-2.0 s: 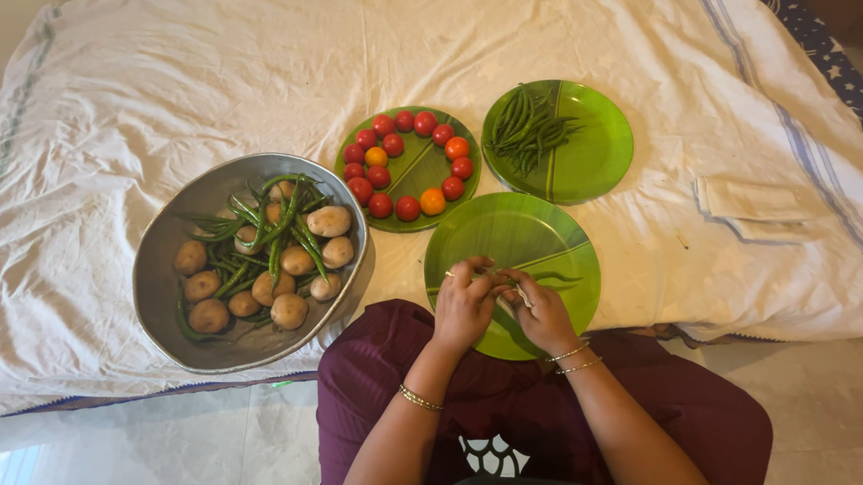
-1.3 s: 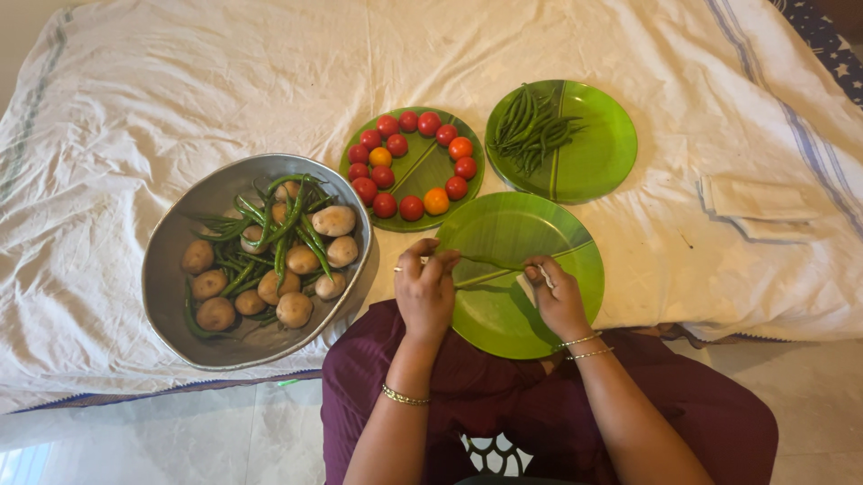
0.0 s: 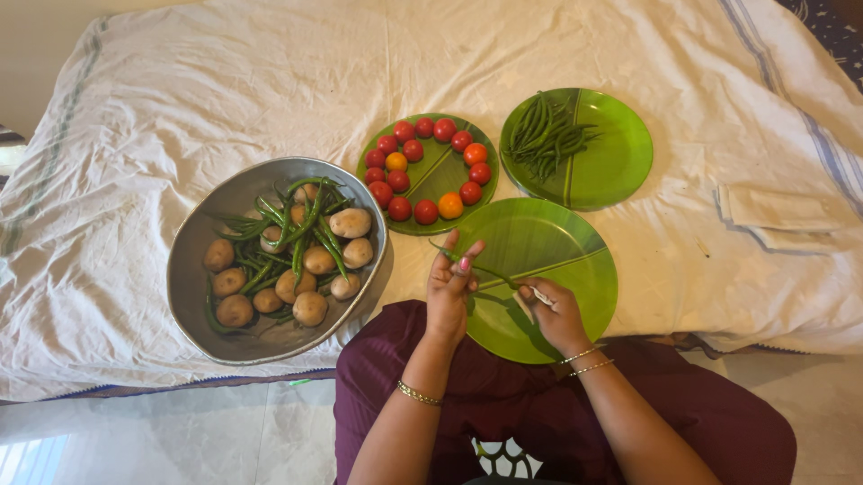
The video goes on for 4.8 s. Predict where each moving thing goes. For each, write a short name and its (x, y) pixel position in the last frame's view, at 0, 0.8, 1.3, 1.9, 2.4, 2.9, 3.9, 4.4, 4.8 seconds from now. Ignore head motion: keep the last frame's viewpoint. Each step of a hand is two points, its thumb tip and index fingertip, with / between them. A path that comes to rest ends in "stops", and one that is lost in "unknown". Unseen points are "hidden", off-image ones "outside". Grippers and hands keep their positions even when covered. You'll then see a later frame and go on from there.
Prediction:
white folded cloth: (531, 300) (560, 299) (538, 286) (503, 274) (516, 273) (532, 271) (535, 281) (537, 273) (545, 286)
long green chili: (480, 268) (487, 286) (514, 293) (461, 276) (454, 270) (474, 272) (501, 277) (523, 276) (530, 278)
left hand: (467, 261)/(458, 234) (475, 264)/(494, 271) (519, 282)/(526, 278) (486, 262)/(486, 259) (489, 262)/(472, 257) (500, 268)/(489, 261) (517, 282)/(513, 269) (519, 284)/(517, 276) (526, 289)/(521, 283)
right hand: (523, 291)/(517, 283) (576, 262)/(571, 266) (574, 267)/(549, 243) (518, 296)/(518, 270) (547, 272)/(539, 266) (565, 264)/(554, 260) (536, 272)/(532, 264) (535, 273)/(537, 264) (542, 271)/(534, 266)

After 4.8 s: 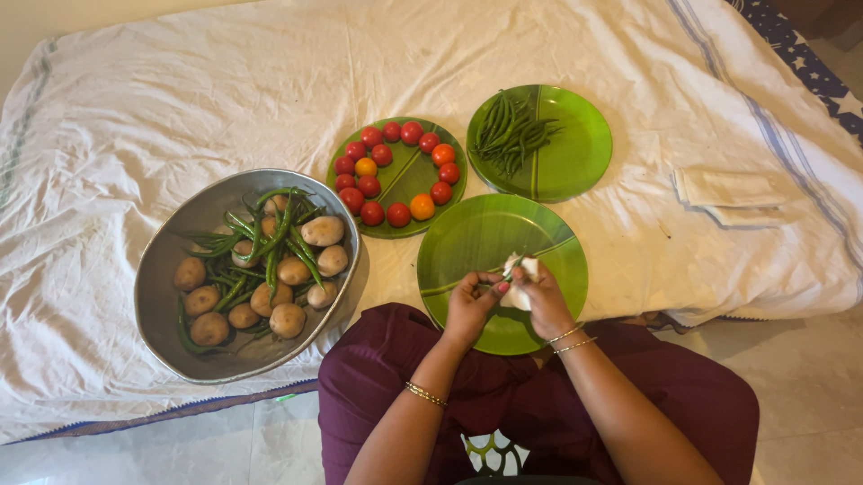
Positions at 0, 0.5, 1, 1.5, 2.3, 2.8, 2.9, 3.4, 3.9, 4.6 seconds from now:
white folded cloth: (520, 282) (556, 265) (497, 300) (509, 291) (503, 328) (508, 332) (506, 331) (502, 322) (503, 325) (510, 309)
long green chili: (506, 275) (513, 270) (485, 289) (387, 257) (523, 346) (527, 349) (518, 340) (449, 310) (502, 321) (520, 299)
left hand: (502, 286)/(498, 281) (497, 283)/(495, 283) (486, 283)/(473, 289) (344, 253)/(349, 255) (454, 277)/(460, 268) (492, 281)/(484, 300) (473, 272)/(477, 281) (415, 253)/(424, 259) (463, 276)/(467, 268) (472, 274)/(475, 270)
right hand: (517, 268)/(509, 262) (541, 256)/(541, 255) (498, 307)/(492, 284) (510, 296)/(500, 284) (488, 291)/(490, 316) (491, 297)/(494, 321) (488, 296)/(492, 318) (495, 286)/(488, 312) (488, 298)/(490, 317) (498, 298)/(491, 282)

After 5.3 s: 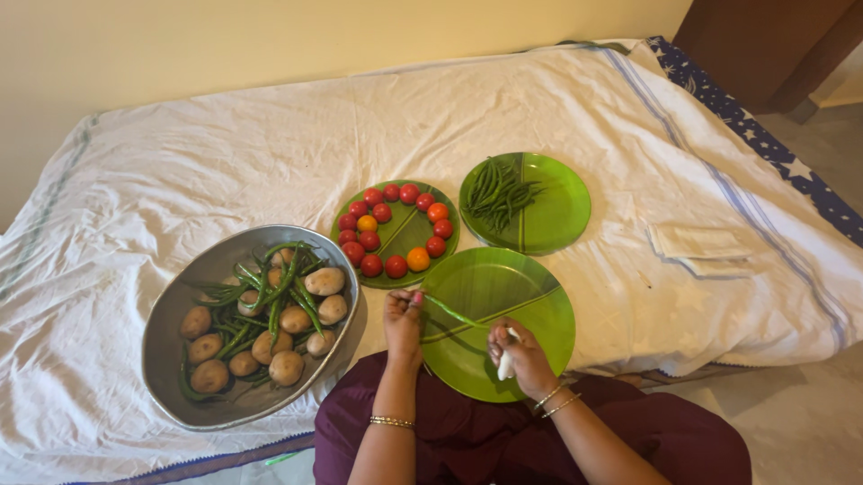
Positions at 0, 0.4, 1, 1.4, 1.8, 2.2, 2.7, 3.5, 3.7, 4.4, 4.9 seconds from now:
white folded cloth: (507, 357) (515, 349) (494, 369) (496, 371) (513, 344) (496, 320) (496, 318) (497, 325) (488, 328) (471, 358) (493, 342)
long green chili: (454, 313) (483, 319) (479, 331) (456, 317) (446, 299) (466, 210) (488, 171) hidden hidden hidden hidden
left hand: (420, 297)/(409, 295) (447, 312)/(441, 300) (456, 312)/(449, 296) (420, 292)/(410, 285) (401, 290)/(391, 284) (422, 231)/(412, 221) (474, 176)/(459, 172) (403, 288)/(399, 277) (360, 343)/(351, 330) (253, 413)/(234, 403) (286, 318)/(265, 319)
right hand: (498, 330)/(498, 344) (513, 312)/(506, 324) (474, 336)/(480, 355) (480, 335)/(484, 360) (500, 318)/(499, 333) (483, 305)/(486, 317) (484, 304)/(486, 314) (484, 306)/(486, 316) (465, 327)/(484, 316) (433, 370)/(464, 308) (460, 359)/(487, 295)

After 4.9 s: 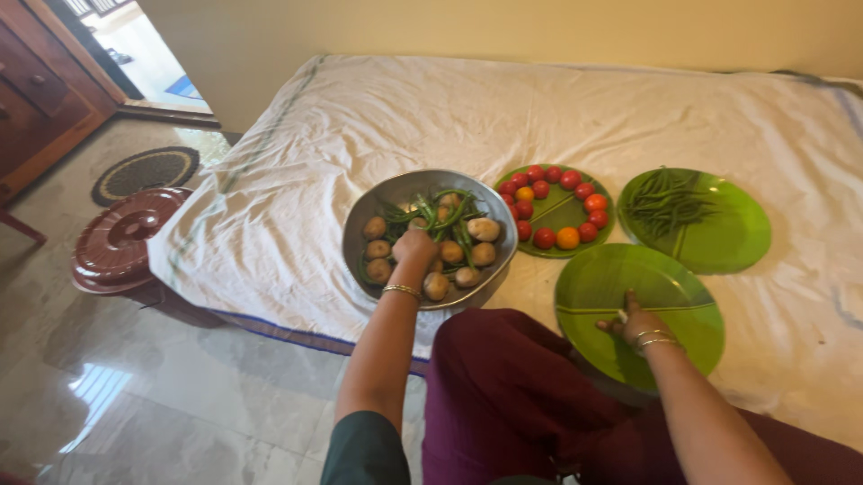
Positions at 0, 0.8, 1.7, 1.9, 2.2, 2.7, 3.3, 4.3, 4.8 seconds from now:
white folded cloth: (622, 318) (617, 323) (621, 355) (620, 352) (621, 344) (665, 312) (654, 307) (632, 314) (626, 312)
long green chili: hidden hidden (407, 251) (422, 237) (483, 234) (630, 316) (629, 294) (558, 249) (616, 354)
left hand: (437, 243)/(419, 239) (413, 236)/(399, 225) (402, 242)/(384, 240) (408, 239)/(397, 247) (479, 252)/(489, 252) (611, 339)/(615, 354) (615, 293)/(616, 289) (521, 238)/(525, 237) (616, 309)/(619, 303)
right hand: (586, 321)/(627, 277) (585, 330)/(626, 287) (594, 354)/(620, 317) (592, 352)/(620, 318) (600, 346)/(625, 317) (705, 289)/(668, 278) (646, 290)/(634, 292) (628, 317)/(622, 307) (626, 298)/(612, 290)

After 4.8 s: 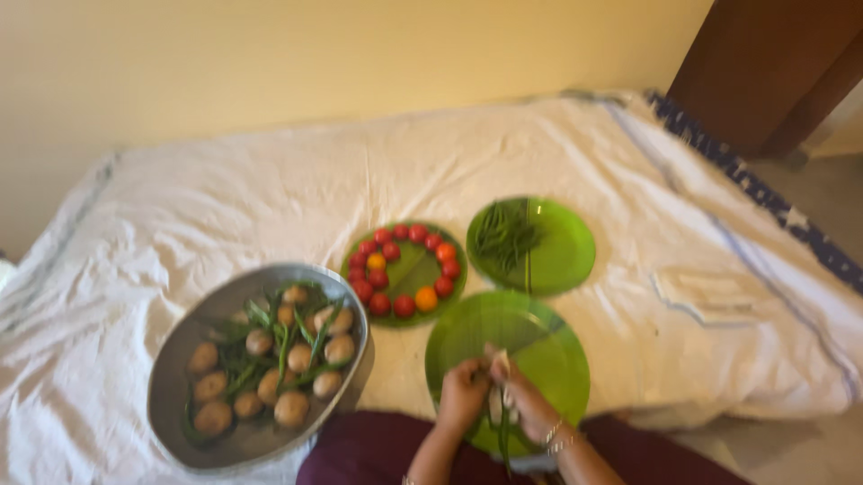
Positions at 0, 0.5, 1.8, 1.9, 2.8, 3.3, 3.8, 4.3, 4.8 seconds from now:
long green chili: (504, 424) (472, 358) (472, 359) (467, 354) (459, 342) (457, 337) (455, 340) (461, 342) (451, 341)
left hand: (493, 371)/(494, 362) (446, 337)/(444, 340) (452, 339)/(454, 337) (445, 335)/(447, 332) (455, 338)/(451, 335) (447, 337)/(446, 322) (440, 335)/(439, 319) (451, 338)/(452, 322) (441, 336)/(443, 320)
right hand: (496, 363)/(485, 349) (481, 365)/(478, 387) (480, 373)/(481, 391) (480, 374)/(484, 392) (494, 368)/(492, 368) (513, 347)/(494, 352) (496, 359)/(491, 370) (490, 360)/(489, 369) (486, 367)/(483, 375)

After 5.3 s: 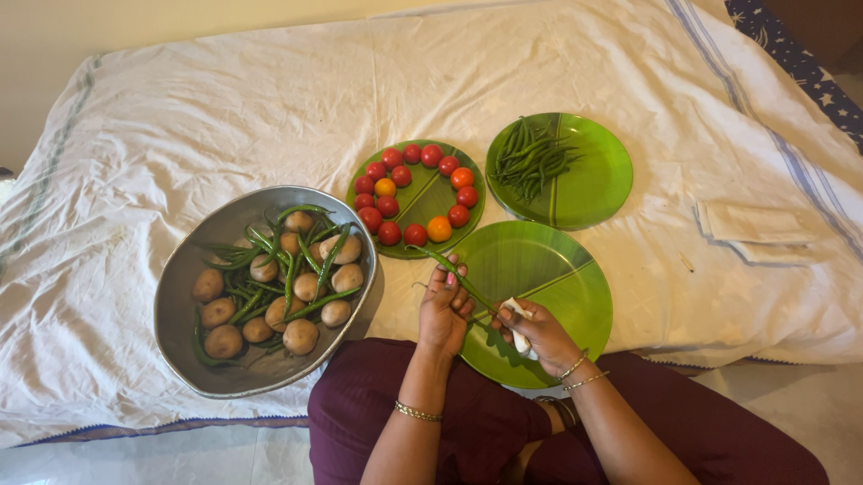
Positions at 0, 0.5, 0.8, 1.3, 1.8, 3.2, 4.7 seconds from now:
white folded cloth: (520, 327) (540, 305) (530, 310) (571, 298) (574, 299) (525, 303) (525, 337)
long green chili: (462, 280) (519, 296) (526, 307) (563, 293) (568, 294) (515, 299) (527, 354)
left hand: (452, 275)/(454, 257) (502, 299)/(502, 292) (521, 317)/(518, 308) (522, 319)/(519, 319) (528, 322)/(520, 321) (522, 313)/(508, 282) (499, 299)/(496, 284)
right hand: (503, 311)/(496, 315) (547, 276)/(529, 277) (529, 287)/(513, 291) (597, 269)/(579, 272) (605, 270)/(586, 273) (523, 297)/(520, 295) (509, 303)/(507, 332)

